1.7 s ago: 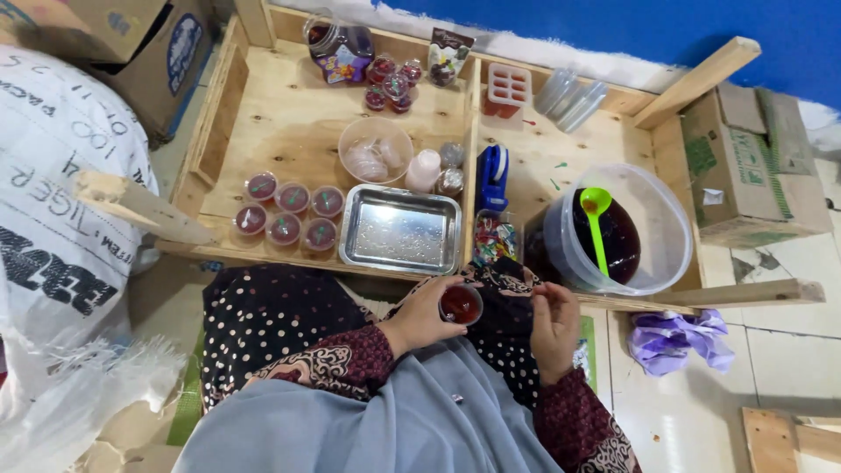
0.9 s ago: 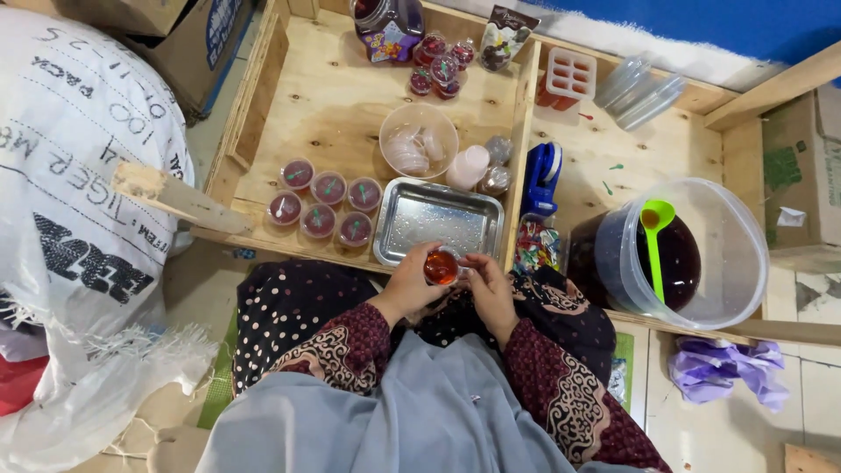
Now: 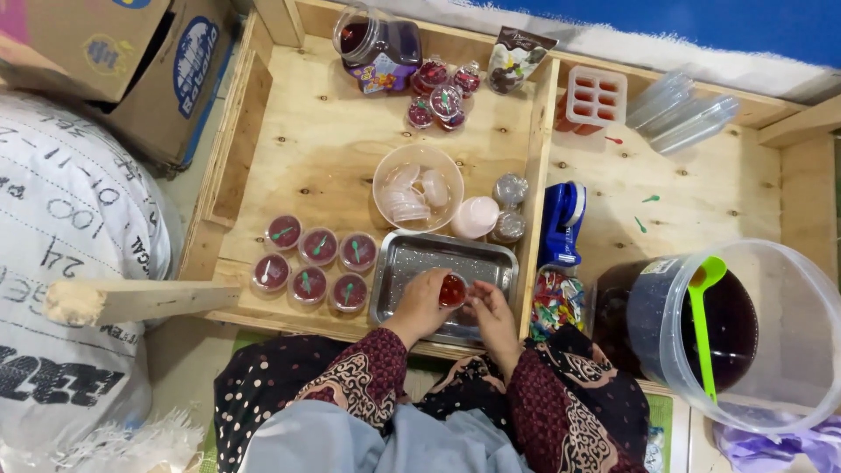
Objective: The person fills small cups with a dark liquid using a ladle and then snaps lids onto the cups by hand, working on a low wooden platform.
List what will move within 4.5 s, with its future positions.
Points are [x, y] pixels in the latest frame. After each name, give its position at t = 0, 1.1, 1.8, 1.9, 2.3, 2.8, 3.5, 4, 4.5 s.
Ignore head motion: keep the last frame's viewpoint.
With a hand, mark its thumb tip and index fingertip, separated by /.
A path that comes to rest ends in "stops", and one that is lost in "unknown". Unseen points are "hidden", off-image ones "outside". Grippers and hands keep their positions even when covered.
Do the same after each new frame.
small clear plastic cup of dark red liquid: [452, 290] [423, 284] [427, 280] [427, 279] [434, 292] [432, 295] [439, 291] [438, 286] [440, 284]
round clear plastic lid: hidden hidden hidden hidden [430, 237] [465, 327] [453, 310] [443, 284] [440, 282]
left hand: [455, 307]/[450, 270] [419, 324]/[413, 289] [419, 294]/[413, 265] [419, 294]/[414, 266] [420, 297]/[415, 269] [441, 326]/[442, 310] [432, 314]/[433, 293] [420, 301]/[418, 276] [429, 300]/[429, 264]
right hand: [477, 300]/[479, 280] [408, 225]/[406, 221] [412, 224]/[415, 216] [410, 223]/[414, 216] [439, 240]/[442, 226] [460, 336]/[474, 303] [450, 338]/[464, 290] [444, 311]/[458, 266] [443, 310]/[452, 265]

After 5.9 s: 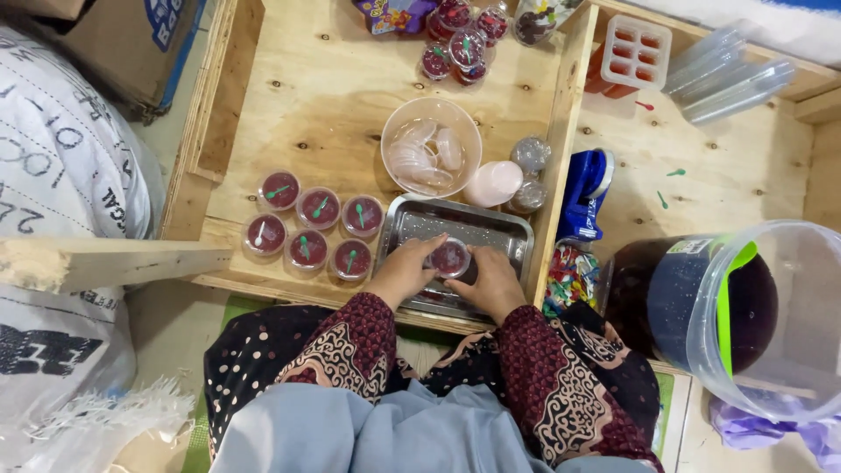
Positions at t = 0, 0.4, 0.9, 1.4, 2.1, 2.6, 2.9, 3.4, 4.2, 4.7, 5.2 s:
left hand: [434, 274]/[443, 238] [444, 278]/[444, 241] [445, 282]/[443, 239] [444, 282]/[446, 244] [449, 285]/[448, 243] [447, 286]/[449, 245] [449, 284]/[453, 244] [450, 287]/[446, 245] [434, 270]/[444, 242] [450, 281]/[443, 243] [439, 273]/[444, 240]

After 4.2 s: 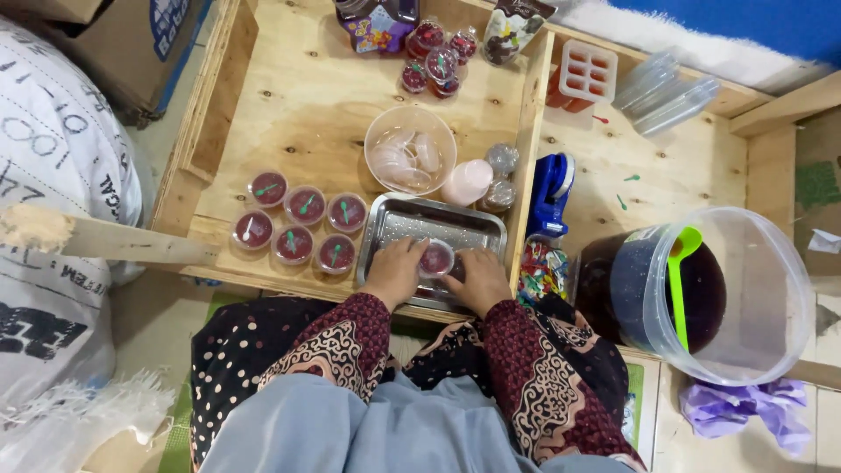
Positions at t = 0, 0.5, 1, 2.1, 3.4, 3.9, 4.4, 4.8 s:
left hand: [418, 267]/[426, 241] [433, 278]/[425, 242] [422, 270]/[426, 239] [432, 281]/[430, 247] [418, 269]/[420, 247] [418, 269]/[424, 248] [419, 263]/[422, 245] [428, 266]/[424, 242]
right hand: [443, 278]/[459, 254] [442, 279]/[451, 244] [436, 279]/[454, 257] [440, 281]/[447, 246] [430, 284]/[423, 251] [425, 284]/[421, 251] [453, 258]/[456, 236] [478, 265]/[476, 249]

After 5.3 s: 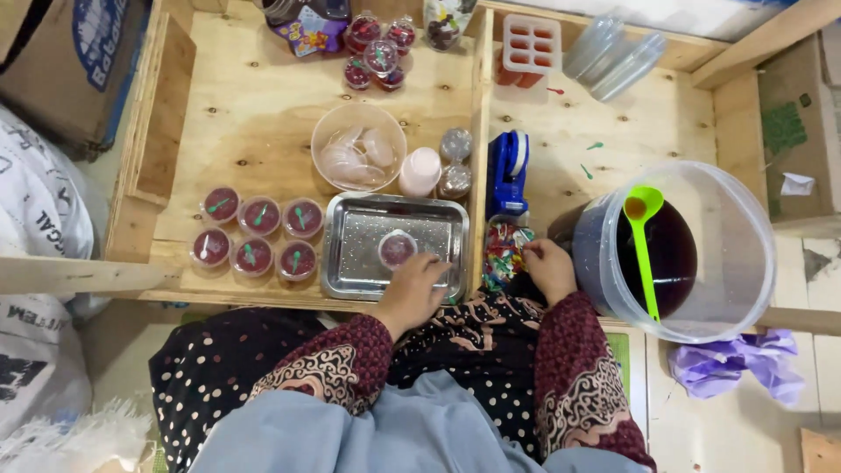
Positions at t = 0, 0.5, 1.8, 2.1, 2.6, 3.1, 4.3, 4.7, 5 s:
left hand: [444, 289]/[451, 262] [491, 303]/[495, 276] [385, 269]/[388, 259] [396, 273]/[395, 245] [390, 256]/[388, 247] [374, 249]/[378, 239] [380, 256]/[384, 244] [431, 279]/[439, 264] [491, 285]/[492, 264]
right hand: [524, 254]/[525, 249] [510, 246]/[512, 236] [388, 275]/[380, 272] [390, 265]/[380, 261] [394, 266]/[396, 260] [399, 251]/[400, 244] [469, 211]/[471, 207] [526, 197]/[530, 194] [517, 199]/[521, 196]

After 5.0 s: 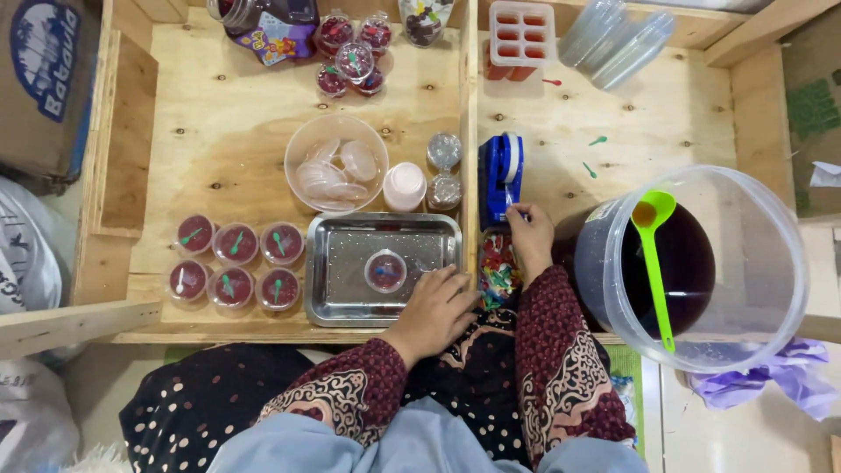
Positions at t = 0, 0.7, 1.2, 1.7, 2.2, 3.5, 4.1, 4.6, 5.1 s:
piece of clear adhesive tape: [510, 204] [510, 219] [500, 217] [501, 217] [502, 226] [379, 268] stops
left hand: [479, 313]/[479, 291] [348, 372]/[351, 343] [346, 346]/[352, 322] [348, 341]/[352, 320] [349, 330]/[351, 309] [363, 279]/[355, 271] [366, 280]/[358, 273] [371, 267]/[365, 259] [372, 269]/[370, 261]
right hand: [508, 210]/[512, 207] [516, 224]/[511, 225] [498, 219]/[503, 224] [503, 219]/[505, 225] [510, 226]/[511, 236] [386, 275]/[396, 273] stops

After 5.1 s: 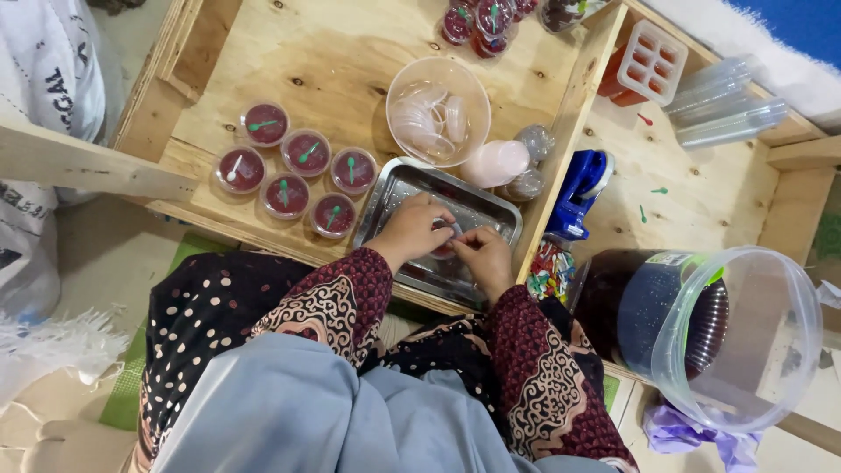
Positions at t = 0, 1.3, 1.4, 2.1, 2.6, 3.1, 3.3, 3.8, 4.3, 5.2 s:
small clear plastic cup of dark red liquid: [445, 238] [448, 238] [448, 239] [447, 236] [447, 238] [446, 239] [448, 236] [444, 237] [441, 235] [372, 143]
round clear plastic lid: [445, 235] [448, 237] [448, 237] [447, 234] [447, 236] [446, 237] [448, 235] [444, 235] [441, 233] [371, 140]
tiny blue plastic spoon: hidden [448, 237] [448, 237] hidden hidden hidden hidden hidden [441, 233] [372, 143]
left hand: [449, 234]/[448, 226] [440, 233]/[443, 227] [439, 232]/[443, 229] [450, 235]/[448, 212] [447, 234]/[443, 215] [446, 234]/[440, 216] [446, 234]/[440, 219] [444, 232]/[438, 219] [441, 228]/[433, 217] [352, 136]/[351, 120]
right hand: [451, 249]/[459, 246] [463, 247]/[463, 249] [460, 248]/[460, 250] [456, 248]/[456, 251] [453, 250]/[456, 253] [452, 246]/[463, 247] [449, 246]/[460, 249] [455, 240]/[456, 248] [455, 237]/[457, 240] [386, 129]/[390, 122]

